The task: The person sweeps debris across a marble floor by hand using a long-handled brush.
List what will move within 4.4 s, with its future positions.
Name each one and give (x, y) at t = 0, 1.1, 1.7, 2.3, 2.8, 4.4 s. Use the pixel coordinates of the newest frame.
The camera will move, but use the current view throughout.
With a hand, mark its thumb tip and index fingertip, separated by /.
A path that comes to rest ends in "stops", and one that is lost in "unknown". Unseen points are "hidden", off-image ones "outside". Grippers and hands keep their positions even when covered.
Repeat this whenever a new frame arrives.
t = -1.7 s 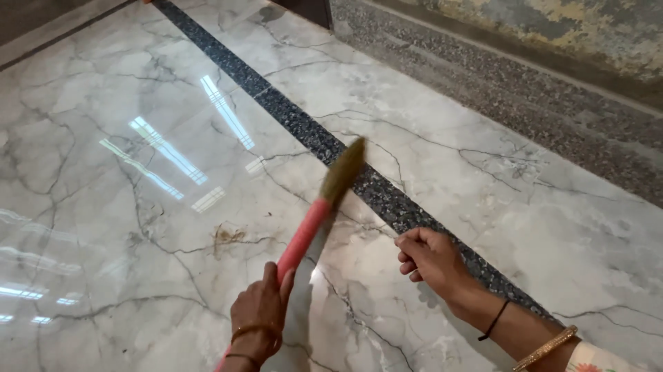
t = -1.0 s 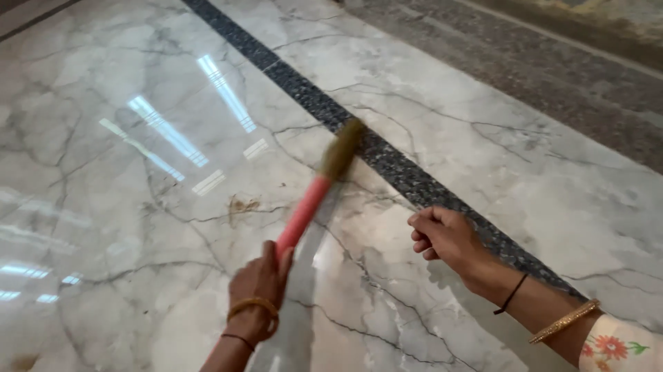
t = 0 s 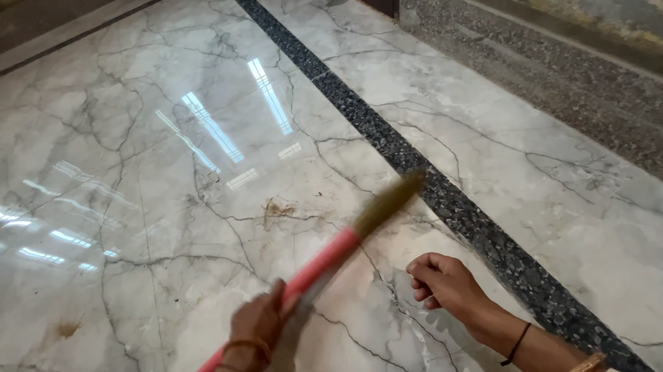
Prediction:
grass broom with pink handle: (316, 269) (291, 296) (255, 303) (221, 314) (235, 348) (198, 279)
left hand: (298, 297)/(283, 289) (273, 323)/(251, 329) (248, 332)/(226, 338) (209, 354)/(186, 350) outside (201, 318)/(233, 320)
right hand: (415, 265)/(413, 279) (347, 286)/(349, 297) (333, 289)/(334, 301) (325, 324)/(328, 334) (307, 330)/(311, 340) (237, 325)/(243, 340)

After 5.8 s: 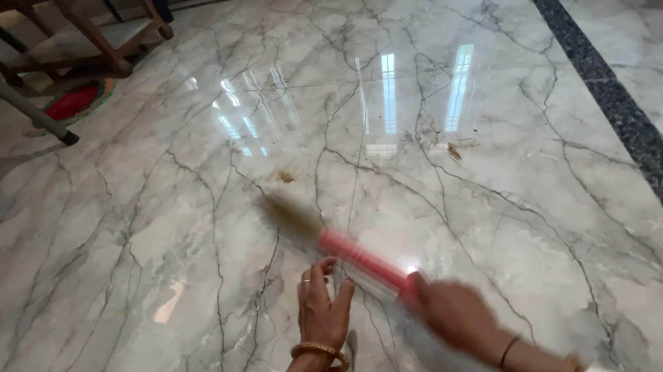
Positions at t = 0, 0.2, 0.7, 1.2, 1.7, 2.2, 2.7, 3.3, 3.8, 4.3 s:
grass broom with pink handle: (378, 269) (391, 302) (364, 316) (342, 305) (329, 265) (322, 239) (299, 228) (249, 257) outside (179, 328)
left hand: (351, 280)/(335, 262) (344, 284)/(323, 262) (326, 276)/(300, 261) (301, 285)/(274, 273) (259, 278)/(250, 271) (223, 318)/(220, 307) (202, 297)/(199, 282) (148, 363)/(140, 353) (130, 359)/(122, 351) (96, 370)/(98, 360)
right hand: (408, 294)/(420, 284) (400, 320)/(409, 299) (389, 338)/(399, 312) (373, 323)/(381, 297) (351, 294)/(368, 280) (347, 270)/(365, 258) (312, 253)/(330, 241) (263, 279)/(284, 268) outside (199, 354)/(214, 355)

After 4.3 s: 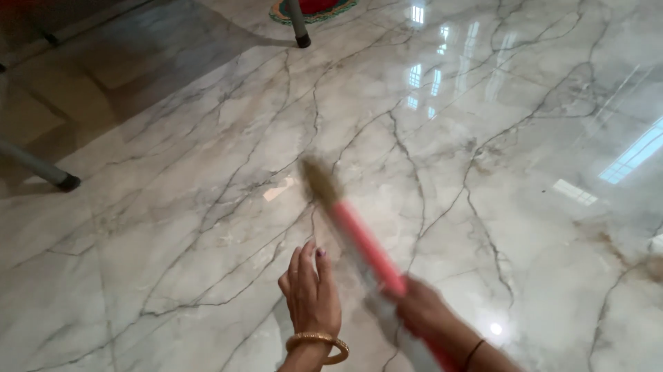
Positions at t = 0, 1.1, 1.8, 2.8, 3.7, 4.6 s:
grass broom with pink handle: (373, 253) (467, 230) (395, 258) (426, 283) (380, 277) (297, 294)
left hand: (325, 253)/(316, 242) (375, 232)/(362, 223) (358, 226)/(348, 215) (420, 251)/(397, 228) (330, 249)/(311, 231) (233, 358)/(195, 337)
right hand: (385, 289)/(390, 296) (462, 254)/(470, 274) (399, 296)/(418, 302) (426, 301)/(448, 294) (401, 303)/(417, 286) (326, 316)/(335, 295)

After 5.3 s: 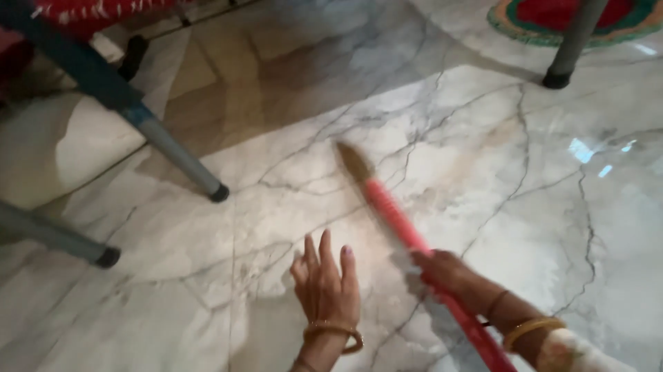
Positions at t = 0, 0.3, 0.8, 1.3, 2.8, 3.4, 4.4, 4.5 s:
grass broom with pink handle: (414, 243) (513, 214) (592, 230) (504, 220) (497, 192) (438, 193) (525, 168) (509, 180)
left hand: (350, 250)/(328, 230) (383, 258)/(365, 238) (431, 239)/(412, 220) (424, 236)/(401, 214) (368, 227)/(345, 205) (370, 233)/(350, 213) (385, 235)/(368, 213) (385, 235)/(367, 215)
right hand: (418, 254)/(417, 268) (502, 230)/(508, 252) (576, 243)/(574, 272) (495, 232)/(501, 253) (480, 185)/(484, 207) (437, 194)/(435, 198) (501, 174)/(500, 183) (487, 186)/(494, 189)

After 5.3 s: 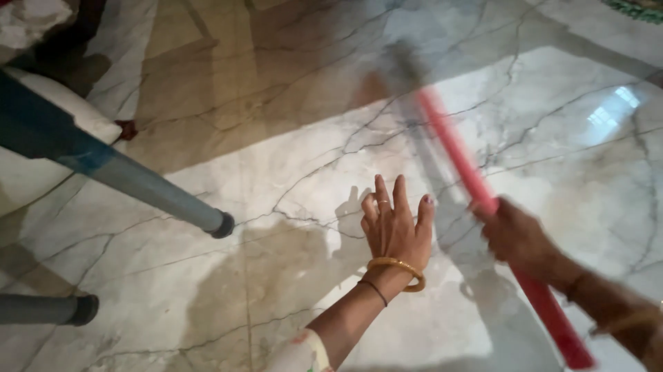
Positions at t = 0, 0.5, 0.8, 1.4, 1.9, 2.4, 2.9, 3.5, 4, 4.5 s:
grass broom with pink handle: (480, 194) (587, 206) (535, 227) outside (642, 325) outside outside outside outside outside
left hand: (428, 203)/(400, 180) (462, 221)/(434, 194) (494, 221)/(467, 191) outside outside outside outside outside outside outside
right hand: (482, 214)/(476, 216) (572, 221)/(580, 249) (578, 292)/(607, 295) outside outside outside outside outside outside outside

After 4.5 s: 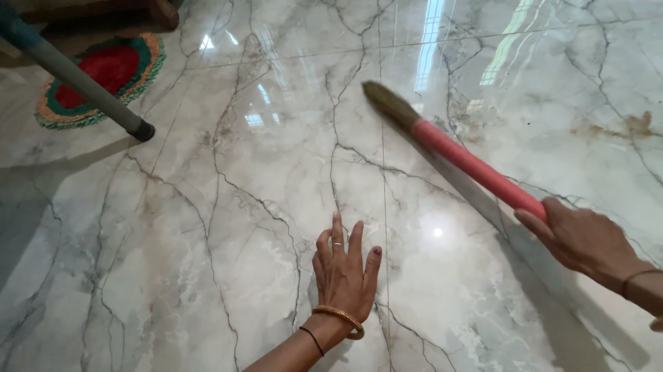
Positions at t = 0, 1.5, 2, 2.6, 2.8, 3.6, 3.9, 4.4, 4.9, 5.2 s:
grass broom with pink handle: (492, 180) (453, 249) (453, 252) (456, 237) (458, 189) (475, 170) (459, 227) (454, 238) (451, 188) (451, 178)
left hand: (378, 251)/(360, 227) (388, 246)/(367, 218) (393, 251)/(370, 222) (393, 250)/(371, 219) (390, 252)/(370, 224) (402, 246)/(381, 221) (407, 245)/(385, 220) (404, 247)/(383, 222) (411, 242)/(390, 215) (426, 236)/(409, 206)
right hand: (524, 222)/(553, 221) (493, 270)/(512, 258) (500, 269)/(521, 259) (482, 251)/(505, 240) (486, 211)/(507, 208) (495, 198)/(522, 201) (494, 245)/(514, 236) (496, 257)/(515, 251) (481, 223)/(505, 226) (472, 209)/(496, 211)

